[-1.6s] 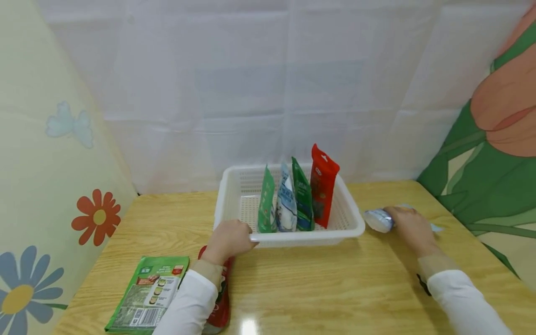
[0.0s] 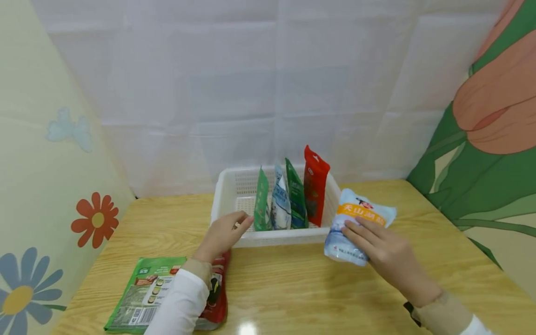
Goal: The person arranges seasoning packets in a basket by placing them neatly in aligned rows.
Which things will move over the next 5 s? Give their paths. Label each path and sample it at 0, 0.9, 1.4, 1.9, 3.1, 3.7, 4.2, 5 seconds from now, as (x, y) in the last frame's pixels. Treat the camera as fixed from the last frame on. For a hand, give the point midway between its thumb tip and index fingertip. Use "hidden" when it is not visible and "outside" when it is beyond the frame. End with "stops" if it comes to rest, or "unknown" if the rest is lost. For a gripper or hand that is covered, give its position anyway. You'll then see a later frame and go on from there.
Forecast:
light blue salt bag with orange band: (358, 227) (329, 243) (327, 249) (304, 236) (319, 251) (322, 242) (316, 237) (300, 235)
left hand: (265, 222) (324, 259) (323, 264) (306, 253) (296, 257) (303, 255) (311, 262) (296, 252)
right hand: (362, 236) (335, 257) (330, 262) (347, 239) (348, 235) (348, 229) (340, 231) unknown

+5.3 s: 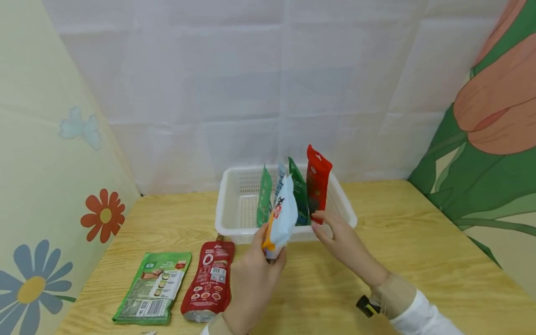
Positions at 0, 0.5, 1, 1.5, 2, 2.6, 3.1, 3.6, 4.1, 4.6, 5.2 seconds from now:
light blue salt bag with orange band: (281, 221) (238, 188) (240, 185) (243, 188) (246, 193) (243, 196) (247, 192) (250, 194) stops
left hand: (286, 237) (255, 204) (253, 192) (251, 196) (248, 200) (248, 197) (255, 201) (254, 204) (262, 202) (265, 203) (265, 197)
right hand: (324, 221) (318, 234) stops

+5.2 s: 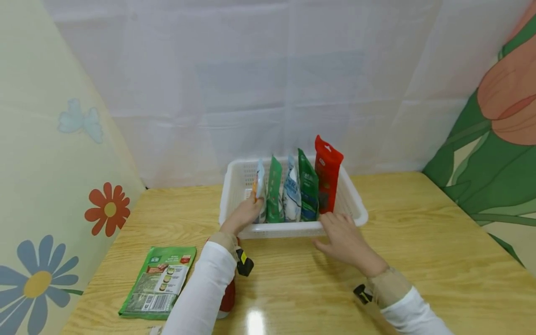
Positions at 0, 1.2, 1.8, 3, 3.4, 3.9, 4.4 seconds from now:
left hand: (271, 192) (269, 199) (266, 202) (269, 187) (292, 181) (286, 185) (286, 190)

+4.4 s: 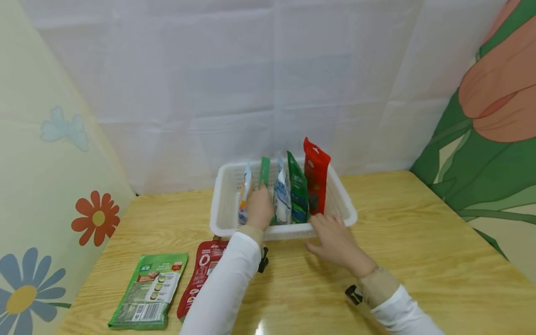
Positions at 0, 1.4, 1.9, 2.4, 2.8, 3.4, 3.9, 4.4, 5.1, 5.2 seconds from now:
dark red spouted sauce pouch: (201, 272) (201, 272) (201, 272) (201, 272) (201, 272) (201, 272) (201, 272) (208, 280) (202, 283) (198, 283)
left hand: (276, 192) (276, 198) (277, 197) (276, 198) (276, 207) (261, 227) (220, 247) (225, 271) (215, 274) (212, 274)

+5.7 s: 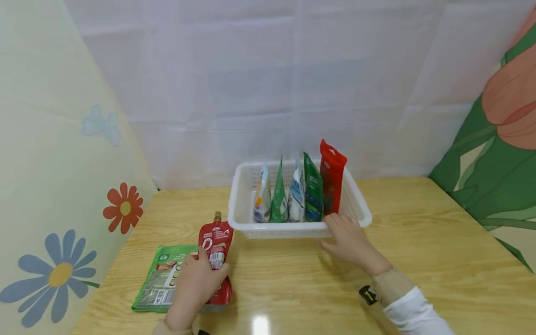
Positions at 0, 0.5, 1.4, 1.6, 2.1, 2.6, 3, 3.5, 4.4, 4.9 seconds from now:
dark red spouted sauce pouch: (216, 261) (203, 276) (278, 274) (276, 278) (286, 303) (278, 293) (252, 275) (210, 214) (239, 172) (262, 174)
left hand: (223, 259) (218, 268) (290, 273) (289, 272) (312, 315) (300, 300) (280, 280) (244, 227) (253, 175) (267, 181)
right hand: (332, 233) (330, 229) (300, 247) (304, 251) (305, 271) unknown

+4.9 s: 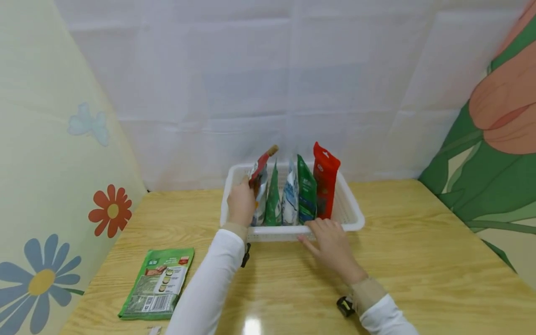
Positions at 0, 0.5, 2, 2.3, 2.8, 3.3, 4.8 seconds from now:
dark red spouted sauce pouch: (257, 177) (258, 179) (256, 185) (251, 186) (250, 189) stops
left hand: (261, 183) (261, 186) (263, 198) (260, 197) (260, 207) (261, 208) (261, 191)

